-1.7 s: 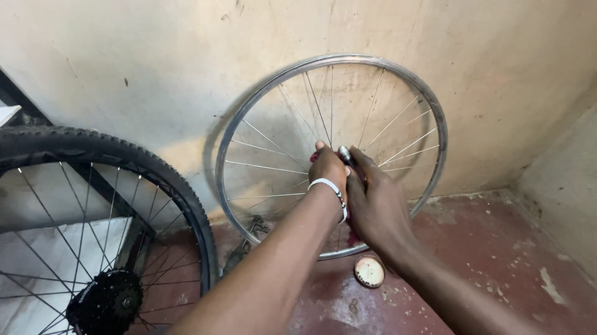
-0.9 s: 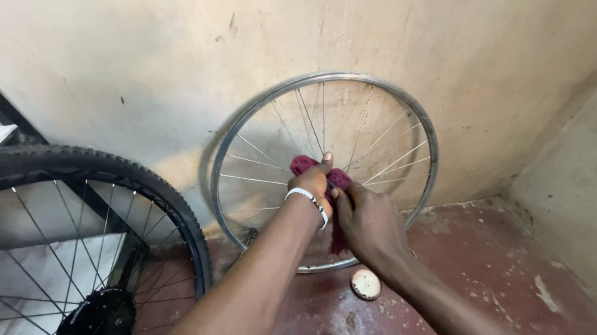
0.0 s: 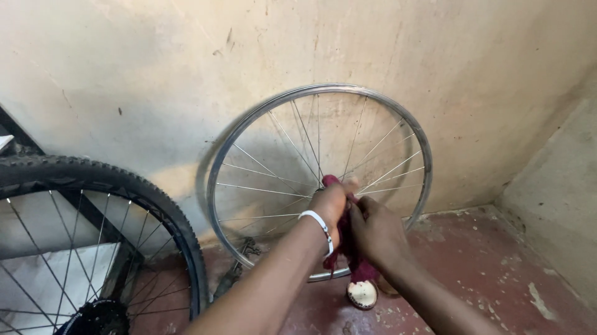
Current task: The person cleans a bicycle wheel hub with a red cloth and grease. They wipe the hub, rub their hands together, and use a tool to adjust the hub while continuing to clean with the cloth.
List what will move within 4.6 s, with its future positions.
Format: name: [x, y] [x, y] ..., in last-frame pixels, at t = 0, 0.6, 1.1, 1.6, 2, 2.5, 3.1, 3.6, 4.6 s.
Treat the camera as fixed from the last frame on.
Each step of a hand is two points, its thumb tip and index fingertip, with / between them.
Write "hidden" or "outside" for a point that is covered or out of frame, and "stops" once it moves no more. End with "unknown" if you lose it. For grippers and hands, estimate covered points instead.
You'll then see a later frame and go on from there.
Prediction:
red knitted cloth: [347, 233] [352, 212] [353, 220] [346, 239] [360, 221] [372, 214] [381, 217] [391, 246] outside
black metal hub axle: [337, 202] [338, 205] [342, 218] [329, 219] [325, 223] [332, 221] [320, 238] [285, 237] [273, 298]
left hand: [351, 185]/[350, 198] [348, 169]/[337, 187] [346, 166]/[336, 184] [325, 187]/[332, 195] [325, 182]/[315, 198] [331, 200]/[315, 199] [315, 219]/[313, 217] [279, 208]/[288, 204] [258, 268]/[267, 269]
right hand: [348, 208]/[354, 216] [377, 197]/[374, 209] [368, 184]/[358, 205] [354, 196]/[362, 206] [377, 191]/[375, 203] [398, 168]/[393, 176] [414, 164]/[409, 173] [394, 195]/[392, 208] [312, 267]/[311, 271]

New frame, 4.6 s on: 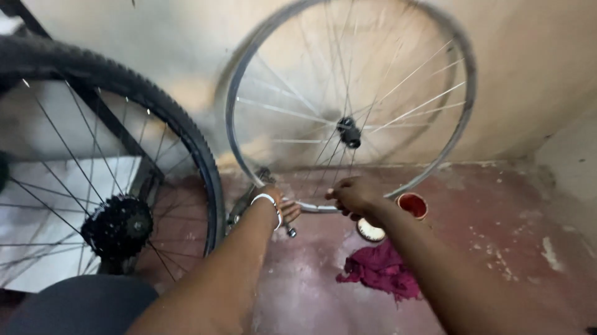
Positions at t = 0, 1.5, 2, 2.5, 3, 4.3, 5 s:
black metal hub axle: [288, 224] [307, 167] [329, 141] [340, 131] [335, 126] [336, 129] [339, 125]
black-handled screwdriver: hidden [362, 158] [582, 116] [496, 96] [493, 87] [507, 75] [460, 103]
left hand: [275, 194]/[283, 197] [296, 154]/[301, 149] [319, 134]/[327, 138] [323, 127]/[344, 121] [321, 126]/[336, 121] [323, 126]/[333, 124] [329, 115]/[334, 119]
right hand: [333, 194]/[332, 198] [353, 168]/[352, 168] [477, 163]/[451, 160] [433, 145]/[429, 147] [433, 143]/[428, 136] [436, 140]/[432, 127] [412, 155]/[411, 141]

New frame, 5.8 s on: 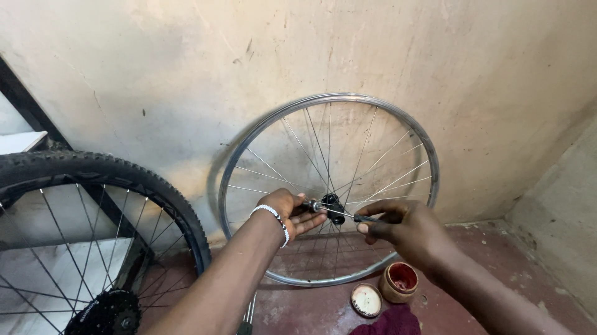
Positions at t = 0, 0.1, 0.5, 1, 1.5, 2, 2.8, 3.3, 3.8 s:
left hand: [299, 196]/[305, 201] [299, 196]/[305, 201] [300, 196]/[306, 200] [302, 195]/[307, 201] [306, 195]/[310, 202] [305, 195]/[307, 201] [306, 196]/[306, 202] [308, 199]/[306, 205] [310, 203]/[306, 209]

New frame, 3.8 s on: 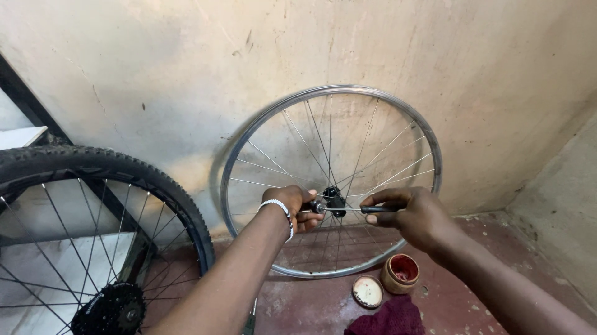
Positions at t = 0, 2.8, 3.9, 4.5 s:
red knitted cloth: [387, 318] hidden [317, 249] [307, 230]
black metal hub axle: [312, 205] [322, 202] [307, 181] [295, 180]
black-handled screwdriver: [363, 209] hidden [344, 212] [343, 196]
left hand: [310, 195]/[306, 202] [308, 187]/[318, 191] [303, 172]/[306, 175] [292, 176]/[298, 180]

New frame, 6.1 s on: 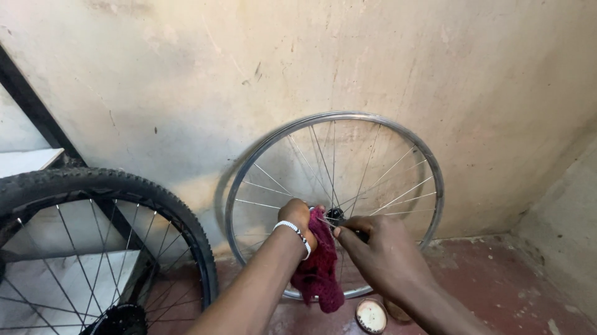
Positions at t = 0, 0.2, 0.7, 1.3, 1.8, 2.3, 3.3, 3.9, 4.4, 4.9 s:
black metal hub axle: [314, 209] [314, 210] [314, 213] [314, 216] hidden hidden [301, 207] [305, 190] [307, 204] [297, 194]
left hand: [305, 209]/[317, 205] [306, 212]/[318, 206] [302, 214]/[313, 206] [301, 217]/[312, 207] [305, 215]/[316, 206] [304, 217]/[315, 208] [301, 203]/[314, 208] [300, 184]/[313, 186] [288, 185]/[297, 187] [291, 185]/[306, 189]
right hand: [343, 234]/[345, 235] [341, 235]/[342, 237] [341, 237]/[343, 236] [343, 241]/[341, 242] [347, 239]/[342, 250] [346, 238]/[341, 254] [353, 229]/[336, 243] [349, 220]/[335, 236] [340, 240]/[346, 233] [347, 227]/[333, 242]

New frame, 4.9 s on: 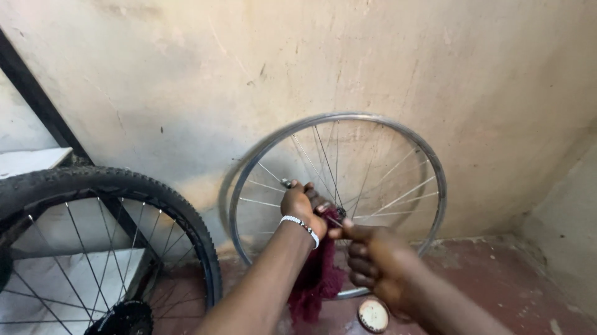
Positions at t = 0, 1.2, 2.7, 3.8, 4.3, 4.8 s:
red knitted cloth: [319, 272] [330, 275] [338, 278] [331, 274] [338, 276] [338, 267]
black metal hub axle: [300, 193] [324, 187] [323, 191] [324, 186] [325, 184] [325, 181]
black-handled screwdriver: [343, 225] [361, 227] [354, 227] [344, 222] [348, 219] [349, 217]
left hand: [295, 184]/[310, 188] [331, 183]/[340, 195] [327, 189]/[329, 197] [319, 174]/[333, 191] [323, 176]/[334, 188] [330, 181]/[339, 193]
right hand: [351, 225]/[337, 240] [364, 219]/[358, 237] [348, 230]/[348, 232] [348, 236]/[351, 239] [354, 229]/[350, 235] [355, 233]/[360, 227]

